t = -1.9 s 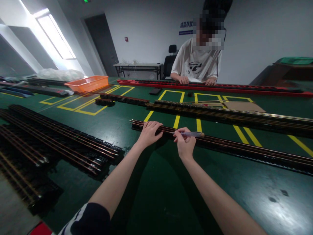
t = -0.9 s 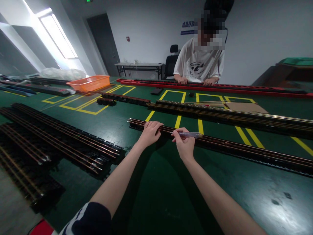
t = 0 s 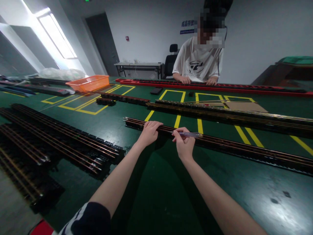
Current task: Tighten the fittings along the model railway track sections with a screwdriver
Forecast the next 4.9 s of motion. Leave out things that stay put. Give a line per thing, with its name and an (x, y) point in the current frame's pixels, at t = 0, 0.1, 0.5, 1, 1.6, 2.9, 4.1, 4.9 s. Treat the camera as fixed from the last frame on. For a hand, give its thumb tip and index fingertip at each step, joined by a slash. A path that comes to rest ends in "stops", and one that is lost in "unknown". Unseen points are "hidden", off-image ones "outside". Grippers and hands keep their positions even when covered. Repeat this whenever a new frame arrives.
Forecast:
slim purple-grey screwdriver: (189, 134) (190, 134) (190, 134) (190, 134) (189, 134) (190, 134) (196, 135) (198, 135)
left hand: (154, 131)/(163, 125) (155, 131)/(163, 125) (161, 133)/(163, 124) (161, 132)/(163, 125) (159, 131)/(164, 124) (155, 130)/(163, 126) (159, 132)/(163, 125) (159, 132)/(163, 126)
right hand: (173, 130)/(173, 133) (174, 130)/(174, 133) (174, 130)/(174, 134) (175, 130)/(174, 134) (174, 130)/(174, 133) (174, 130)/(174, 133) (179, 130)/(178, 133) (181, 131)/(180, 134)

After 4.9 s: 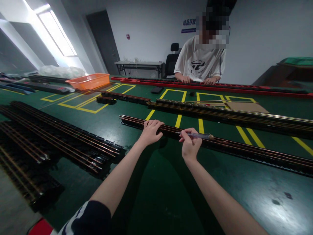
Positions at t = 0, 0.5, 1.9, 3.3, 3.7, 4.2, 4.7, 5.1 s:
long black track section with copper rails: (197, 139) (197, 138) (197, 139) (196, 138) (194, 138) (191, 137) stops

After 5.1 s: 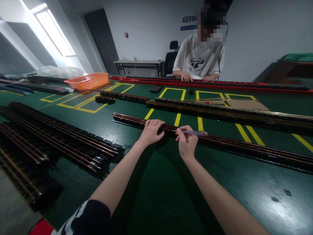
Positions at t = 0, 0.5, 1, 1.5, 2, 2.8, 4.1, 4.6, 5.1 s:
slim purple-grey screwdriver: (194, 133) (194, 133) (193, 132) (193, 133) (197, 133) (199, 133) (201, 132) (200, 131) (208, 134)
left hand: (163, 131)/(165, 124) (162, 131)/(165, 124) (163, 130)/(165, 124) (160, 129)/(165, 125) (157, 129)/(165, 125) (157, 129)/(165, 125) (156, 129)/(164, 124) (167, 132)/(166, 124) (166, 130)/(166, 124)
right hand: (177, 128)/(177, 132) (177, 128)/(177, 132) (178, 128)/(177, 132) (177, 128)/(177, 132) (181, 128)/(180, 131) (182, 127)/(181, 131) (183, 127)/(183, 131) (180, 129)/(181, 133) (191, 130)/(190, 133)

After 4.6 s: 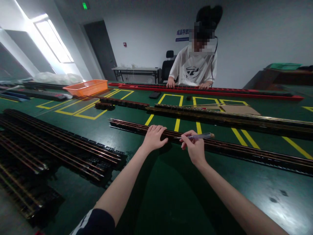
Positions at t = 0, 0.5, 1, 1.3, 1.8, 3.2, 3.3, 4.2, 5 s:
slim purple-grey screwdriver: (200, 136) (208, 139) (205, 140) (210, 141) (210, 142) (209, 141) (209, 141) (211, 141) (213, 140)
long black track section with copper rails: (186, 140) (188, 141) (191, 141) (190, 141) (190, 141) (192, 141) (191, 141) (195, 142) (196, 142)
right hand: (180, 134)/(182, 138) (191, 136)/(190, 138) (190, 137)/(188, 141) (193, 137)/(191, 141) (192, 137)/(192, 141) (193, 138)/(192, 140) (193, 138)/(192, 140) (197, 137)/(195, 141) (197, 136)/(196, 141)

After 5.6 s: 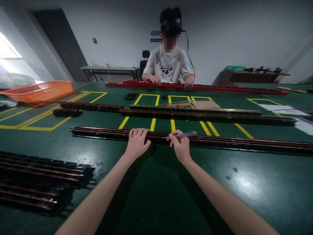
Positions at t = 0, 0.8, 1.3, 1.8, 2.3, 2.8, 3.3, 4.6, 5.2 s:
left hand: (148, 138)/(149, 131) (148, 137)/(151, 132) (148, 137)/(152, 132) (146, 137)/(151, 131) (144, 137)/(151, 131) (142, 137)/(151, 131) (151, 138)/(151, 131) (147, 136)/(152, 131) (145, 136)/(151, 131)

